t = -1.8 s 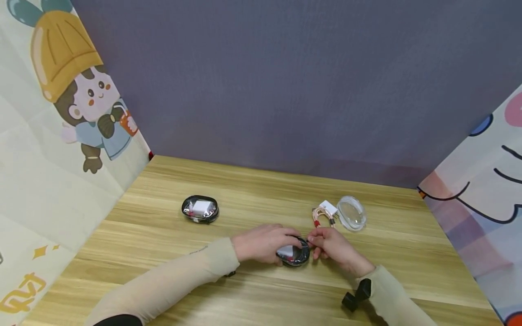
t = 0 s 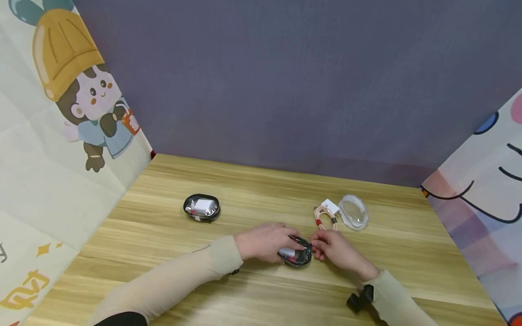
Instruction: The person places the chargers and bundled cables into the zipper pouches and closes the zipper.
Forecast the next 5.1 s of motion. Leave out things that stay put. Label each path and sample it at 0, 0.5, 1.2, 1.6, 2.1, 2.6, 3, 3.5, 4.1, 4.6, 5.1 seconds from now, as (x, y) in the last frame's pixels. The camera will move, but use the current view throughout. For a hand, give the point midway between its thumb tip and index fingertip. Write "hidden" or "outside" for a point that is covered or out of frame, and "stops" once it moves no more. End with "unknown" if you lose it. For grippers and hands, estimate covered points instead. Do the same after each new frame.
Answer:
black zipper pouch with clear lid: (295, 251) (298, 251) (295, 252) (295, 253) (296, 253) (295, 249) (297, 245) (297, 241) (294, 237) stops
left hand: (296, 260) (305, 255) (300, 257) (298, 256) (298, 257) (297, 253) (297, 248) (299, 244) (290, 243) (294, 252) (292, 251)
right hand: (314, 247) (312, 248) (311, 248) (312, 251) (315, 256) (316, 261) (315, 263) (314, 259) (317, 239) (312, 232) (314, 237)

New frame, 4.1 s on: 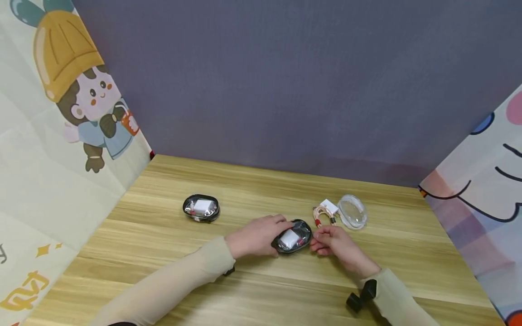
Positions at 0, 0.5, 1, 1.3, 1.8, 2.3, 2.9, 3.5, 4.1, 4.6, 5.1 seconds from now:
right hand: (316, 239) (312, 232) (313, 237) (314, 243) (311, 252) (298, 262) (310, 248) (309, 243) (310, 247) (312, 253) (310, 257)

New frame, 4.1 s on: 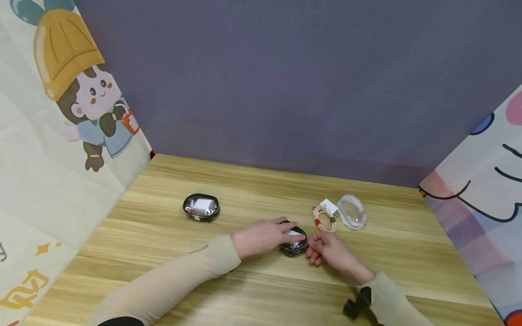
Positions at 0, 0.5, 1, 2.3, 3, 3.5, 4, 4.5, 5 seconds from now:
black zipper pouch with clear lid: (293, 239) (293, 239) (293, 240) (295, 239) (277, 222) (265, 209) (260, 208) stops
left hand: (294, 244) (294, 241) (296, 243) (298, 244) (280, 226) (273, 219) (290, 207) (313, 208) (318, 218)
right hand: (310, 247) (312, 253) (310, 257) (302, 260) (325, 245) (353, 224) (363, 211) (353, 214) (355, 211)

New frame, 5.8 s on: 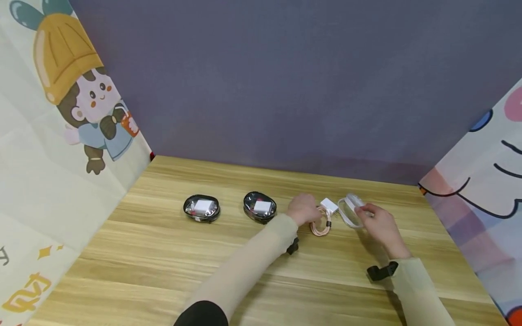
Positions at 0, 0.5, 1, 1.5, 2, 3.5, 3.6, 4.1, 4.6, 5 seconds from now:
coiled peach cable with red tie: (321, 222) (334, 217) (339, 213) (340, 211) (343, 211) (345, 212) (345, 213) stops
left hand: (319, 220) (331, 217) (336, 212) (337, 210) (340, 209) (330, 203) (328, 204) (327, 209) (329, 208) (338, 207)

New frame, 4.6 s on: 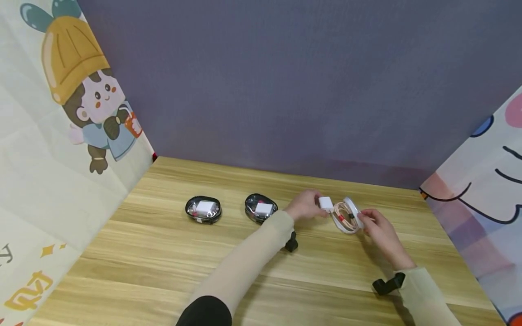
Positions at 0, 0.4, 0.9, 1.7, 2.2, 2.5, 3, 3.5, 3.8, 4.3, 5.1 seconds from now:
white zipper pouch with clear lid: (347, 216) (347, 216) (345, 215) (344, 216) (344, 218) (342, 219) (342, 220) (339, 221) stops
coiled peach cable with red tie: (345, 216) (345, 220) (342, 222) (343, 224) (342, 221) (341, 222) (341, 224) (339, 225) (339, 224) (339, 225) (336, 228)
white charger plug: (325, 204) (334, 204) (339, 210) (341, 213) (343, 216) (344, 218) (344, 220) stops
left hand: (330, 211) (339, 210) (347, 214) (349, 218) (339, 215) (332, 213) (333, 213) (330, 214) stops
right hand: (363, 214) (360, 213) (358, 213) (358, 213) (359, 214) (359, 213) (356, 216) (354, 219) (352, 220) (351, 221) (345, 226)

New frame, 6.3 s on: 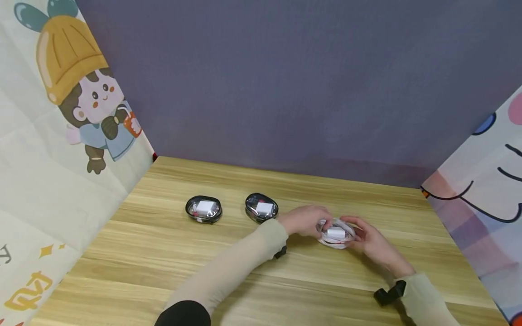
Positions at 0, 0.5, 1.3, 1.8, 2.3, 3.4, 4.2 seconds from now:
white zipper pouch with clear lid: (336, 233) (324, 245) (309, 248) stops
coiled peach cable with red tie: (335, 237) (324, 249) hidden hidden hidden hidden hidden
white charger plug: (335, 234) (322, 244) (309, 248) stops
left hand: (324, 235) (314, 250) (306, 262) (305, 265) (304, 265) (303, 261) (302, 260)
right hand: (347, 233) (336, 242) (321, 243) (320, 244) (321, 246) (322, 241) (331, 253)

